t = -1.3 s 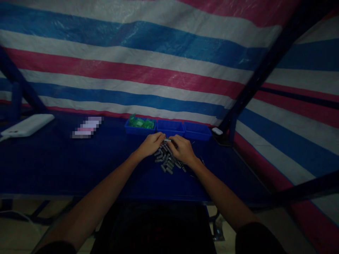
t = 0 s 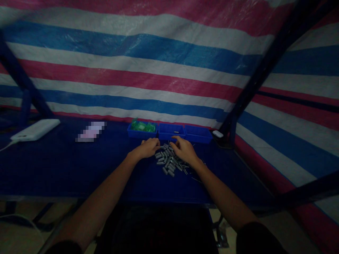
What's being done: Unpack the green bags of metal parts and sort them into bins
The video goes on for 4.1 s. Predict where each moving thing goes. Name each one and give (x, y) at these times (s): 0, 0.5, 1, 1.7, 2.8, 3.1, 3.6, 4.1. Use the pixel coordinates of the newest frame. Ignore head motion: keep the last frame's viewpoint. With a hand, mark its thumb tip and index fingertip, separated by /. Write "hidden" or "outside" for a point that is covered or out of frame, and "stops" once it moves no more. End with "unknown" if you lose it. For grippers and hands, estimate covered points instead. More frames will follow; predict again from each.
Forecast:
gray cylindrical sleeve: hidden hidden hidden (161, 148) (155, 149) (161, 144) (166, 147) (166, 142)
left hand: (159, 147)/(159, 148) (165, 143)/(163, 149) (166, 144)/(167, 143) (161, 147)/(160, 147) (155, 151)/(154, 149) (161, 143)/(161, 146) (166, 145)/(164, 151) (165, 143)/(165, 143)
right hand: (171, 144)/(171, 139) (167, 148)/(166, 144) (169, 145)/(169, 144) (184, 135)/(183, 135) (178, 140)/(178, 134) (171, 146)/(170, 138) (168, 149)/(166, 146) (166, 147)/(167, 140)

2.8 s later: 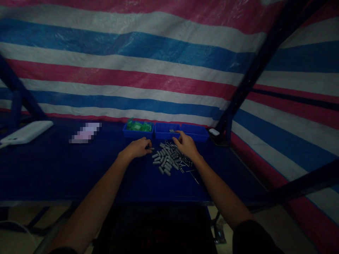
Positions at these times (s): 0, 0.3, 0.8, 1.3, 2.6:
gray cylindrical sleeve: (151, 149) (158, 143) (162, 146) (162, 141) hidden
left hand: (151, 151)/(151, 148) (157, 142)/(157, 145) (162, 144)/(160, 150) (161, 142)/(161, 142) (157, 143)/(158, 145)
right hand: (174, 138)/(175, 133) (167, 145)/(166, 137) (164, 148)/(163, 145) (162, 147)/(163, 139) (165, 147)/(163, 138)

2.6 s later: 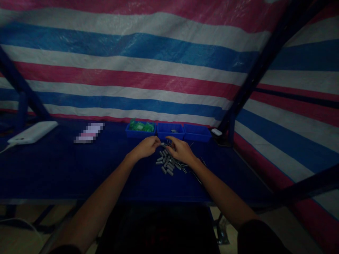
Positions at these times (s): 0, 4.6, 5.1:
left hand: (160, 144)/(160, 145) (161, 153)/(160, 153) (162, 151)/(162, 151)

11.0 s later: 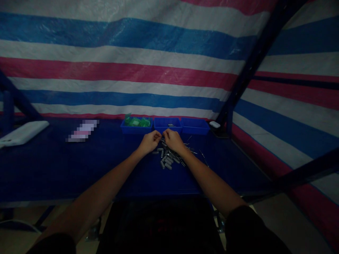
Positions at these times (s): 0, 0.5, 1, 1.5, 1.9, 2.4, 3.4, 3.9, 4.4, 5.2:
left hand: (161, 138)/(161, 138) (161, 143)/(162, 142) (158, 135)/(159, 138) (153, 151)/(150, 146) (157, 138)/(156, 143) (159, 134)/(159, 133) (160, 145)/(160, 143) (160, 146)/(160, 144) (159, 139)/(160, 140) (161, 138)/(161, 133)
right hand: (166, 132)/(163, 135) (163, 138)/(161, 137) (165, 143)/(164, 139) (162, 147)/(161, 144) (159, 144)/(157, 139) (161, 135)/(160, 135) unknown

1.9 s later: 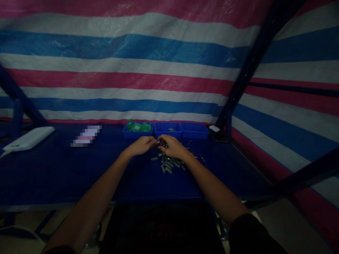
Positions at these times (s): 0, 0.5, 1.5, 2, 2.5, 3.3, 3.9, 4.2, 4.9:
left hand: (158, 141)/(156, 146) (159, 138)/(159, 137) (160, 149)/(160, 147) (161, 150)/(160, 148) (159, 143)/(160, 143) (161, 141)/(161, 137) (158, 132)/(160, 142) (162, 146)/(164, 142) (159, 137)/(158, 143)
right hand: (159, 148)/(157, 143) (161, 138)/(160, 138) unknown

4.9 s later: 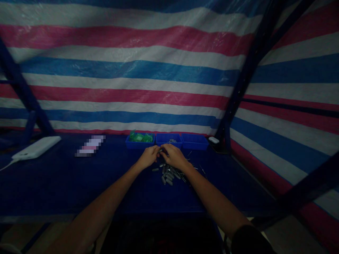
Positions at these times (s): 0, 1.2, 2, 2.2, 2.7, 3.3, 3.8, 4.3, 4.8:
gray cylindrical sleeve: (160, 149) (177, 134) hidden hidden hidden hidden hidden hidden hidden
gray cylindrical sleeve: (155, 169) (155, 169) (159, 154) (161, 150) (162, 148) (173, 130) hidden hidden hidden
gray cylindrical sleeve: hidden hidden hidden hidden hidden (162, 162) (161, 152) (163, 145) (165, 141)
left hand: (161, 147)/(160, 154) (157, 167)/(153, 164) (160, 151)/(158, 157) (160, 148)/(159, 154) (161, 149)/(159, 155) (161, 163)/(163, 163) (161, 150)/(159, 156) (161, 149)/(161, 145) (163, 148)/(163, 152)
right hand: (162, 153)/(160, 149) (177, 137)/(176, 135) (161, 157)/(159, 153) (162, 153)/(162, 152) (162, 150)/(162, 147) (173, 132)/(174, 128) (164, 151)/(162, 148) (165, 146)/(165, 152) (167, 145)/(166, 142)

